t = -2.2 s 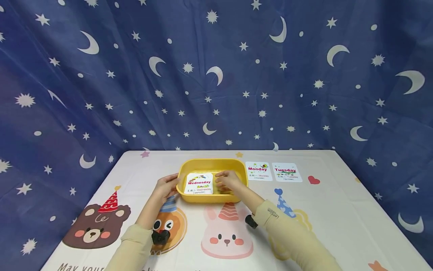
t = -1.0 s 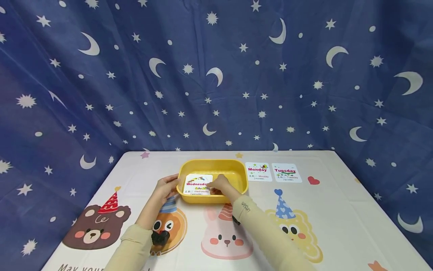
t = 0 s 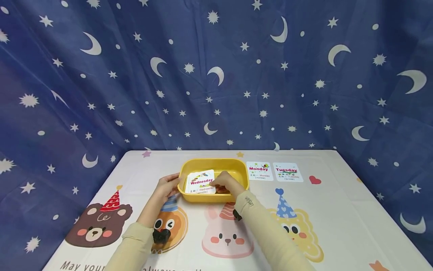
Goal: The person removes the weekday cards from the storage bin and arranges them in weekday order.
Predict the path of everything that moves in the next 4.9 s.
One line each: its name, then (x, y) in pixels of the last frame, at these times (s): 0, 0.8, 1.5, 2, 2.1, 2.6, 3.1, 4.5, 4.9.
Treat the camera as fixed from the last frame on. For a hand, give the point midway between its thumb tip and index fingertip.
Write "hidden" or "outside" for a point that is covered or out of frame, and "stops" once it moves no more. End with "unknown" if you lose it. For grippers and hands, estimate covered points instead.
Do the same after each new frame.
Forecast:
Wednesday flashcard: (201, 182) (204, 180) (209, 175) (217, 174) (218, 174) (230, 174) (253, 178) (320, 176) (320, 173)
right hand: (211, 185) (212, 176) (217, 173) (225, 172) (227, 171) (239, 172) (262, 175) (330, 178) (330, 175)

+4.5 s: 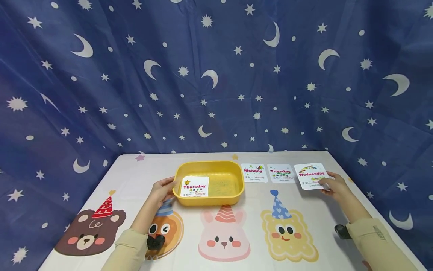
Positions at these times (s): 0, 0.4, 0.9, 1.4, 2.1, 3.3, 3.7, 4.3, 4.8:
right hand: (322, 178) (322, 175) (319, 174) (319, 177) (322, 174) (289, 161) (269, 163) (241, 169) (227, 170)

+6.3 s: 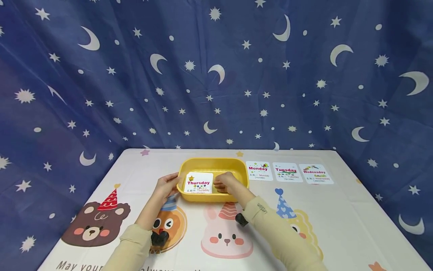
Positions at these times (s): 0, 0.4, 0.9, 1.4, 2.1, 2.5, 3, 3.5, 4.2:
Thursday flashcard: (198, 183) (198, 183) (197, 182) (199, 183) (201, 182) (201, 179) (206, 175) (205, 174) (212, 173)
right hand: (215, 179) (213, 180) (210, 178) (210, 179) (212, 179) (212, 175) (215, 170) (216, 168) (223, 169)

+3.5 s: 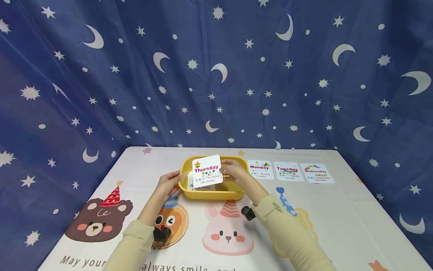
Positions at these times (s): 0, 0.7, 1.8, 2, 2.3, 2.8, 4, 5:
Thursday flashcard: (207, 172) (214, 171) (238, 175) (244, 177) (252, 179) (267, 182) (268, 194) (267, 195)
right hand: (218, 166) (225, 167) (248, 172) (253, 174) (261, 176) (275, 180) (275, 192) (275, 191)

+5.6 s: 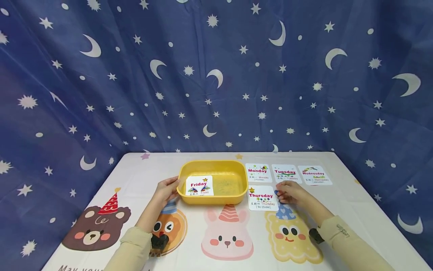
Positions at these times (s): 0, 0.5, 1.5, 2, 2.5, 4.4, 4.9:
right hand: (275, 187) (259, 177) (229, 169) (221, 169) (216, 175) unknown

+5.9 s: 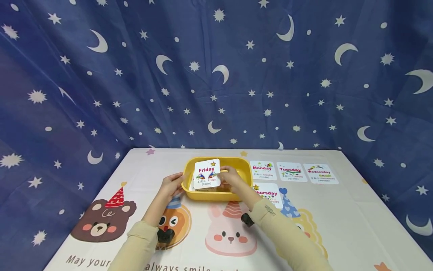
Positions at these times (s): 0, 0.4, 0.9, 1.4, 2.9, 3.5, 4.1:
Friday flashcard: (207, 174) (210, 170) (216, 172) (225, 182) (282, 194) (300, 192) (301, 195)
right hand: (217, 172) (220, 170) (228, 172) (237, 180) (295, 193) (313, 191) (312, 194)

